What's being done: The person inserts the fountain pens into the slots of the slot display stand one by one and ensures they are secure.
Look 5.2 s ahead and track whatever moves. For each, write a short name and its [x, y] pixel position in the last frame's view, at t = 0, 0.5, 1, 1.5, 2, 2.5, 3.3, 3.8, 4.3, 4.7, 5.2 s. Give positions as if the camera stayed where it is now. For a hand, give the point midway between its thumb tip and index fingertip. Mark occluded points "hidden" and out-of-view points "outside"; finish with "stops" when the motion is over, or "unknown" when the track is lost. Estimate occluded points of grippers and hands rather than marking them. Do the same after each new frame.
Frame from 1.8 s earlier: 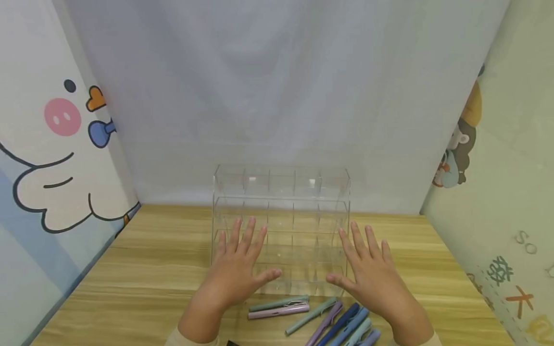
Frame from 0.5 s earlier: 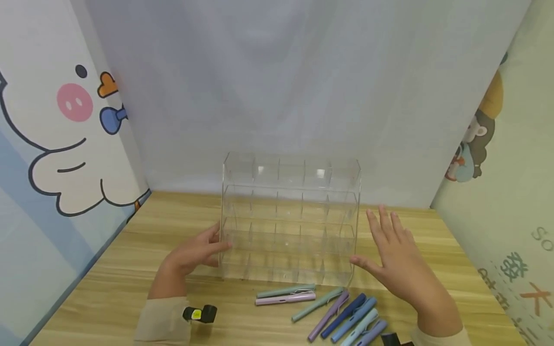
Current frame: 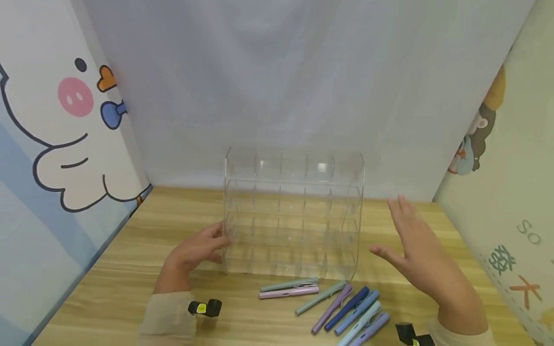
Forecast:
periwinkle fountain pen: [370, 333] [370, 333] [370, 333] [370, 337] [370, 332] [377, 320] [348, 243] [329, 184] [318, 134] [305, 131] [292, 149]
right hand: [370, 220] [376, 264] [374, 316] [374, 312] [381, 317] [378, 288] [347, 211] [331, 160] [324, 115] [311, 114] [298, 132]

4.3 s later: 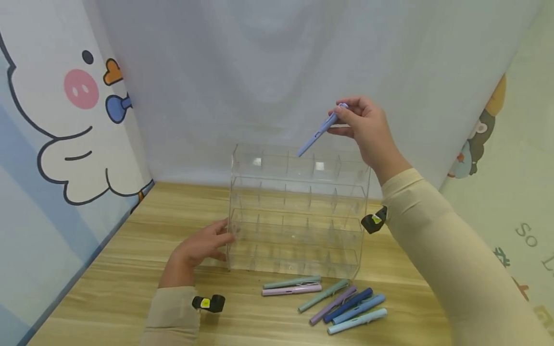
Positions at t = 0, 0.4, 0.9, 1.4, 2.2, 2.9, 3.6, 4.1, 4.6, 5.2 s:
periwinkle fountain pen: [322, 130] [308, 126] [295, 145] [288, 151] stops
right hand: [328, 112] [315, 112] [301, 130] [296, 137] [296, 142] [296, 143] [335, 132] [356, 197] [363, 248] [360, 284]

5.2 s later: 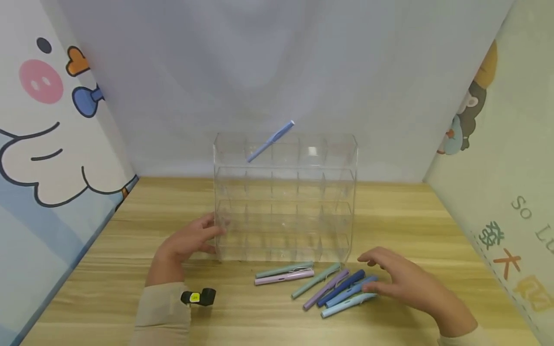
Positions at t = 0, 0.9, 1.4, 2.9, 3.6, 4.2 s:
pale aqua fountain pen: [350, 304] [349, 304] [350, 304] [338, 224] [331, 173] [327, 123]
right hand: [351, 268] [355, 292] [357, 290] [338, 204] [331, 151] [332, 102]

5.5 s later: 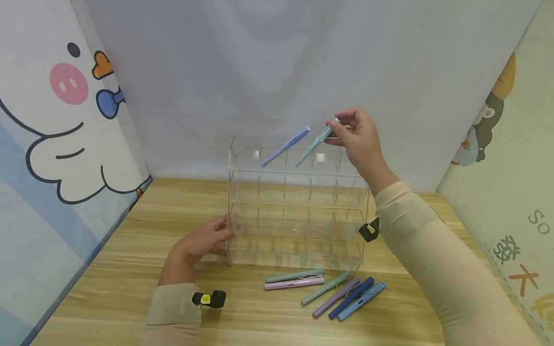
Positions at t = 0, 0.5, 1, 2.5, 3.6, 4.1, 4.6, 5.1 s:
right hand: [326, 124] [322, 130] [322, 134] [380, 116] [406, 209] [374, 259] [374, 278] [377, 279]

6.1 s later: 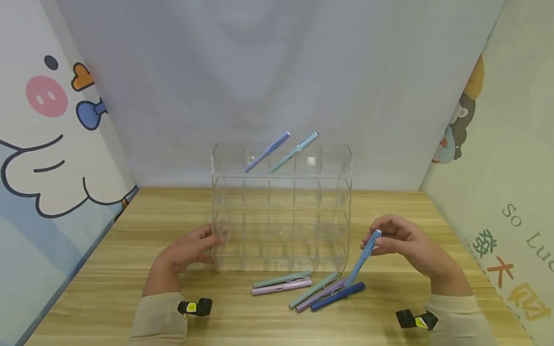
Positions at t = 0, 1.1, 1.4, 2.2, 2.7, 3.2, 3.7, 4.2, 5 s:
sky blue fountain pen: [364, 259] [387, 205] [389, 189] [351, 134] [330, 146] [322, 152] stops
right hand: [366, 232] [405, 193] [409, 180] [365, 120] [342, 129] [334, 136] [333, 137] [331, 138] [367, 147]

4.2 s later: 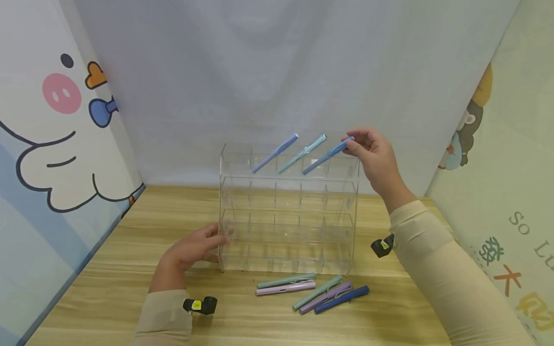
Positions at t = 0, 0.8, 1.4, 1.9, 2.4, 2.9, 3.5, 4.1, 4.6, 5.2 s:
navy blue fountain pen: [341, 299] [341, 299] [341, 299] [341, 299] [341, 299] [341, 300] [344, 296] [351, 270] [369, 228] [385, 215]
right hand: [339, 141] [374, 150] [395, 192] [377, 211] [353, 271] [351, 286] [355, 278] [356, 250] [376, 210] [400, 199]

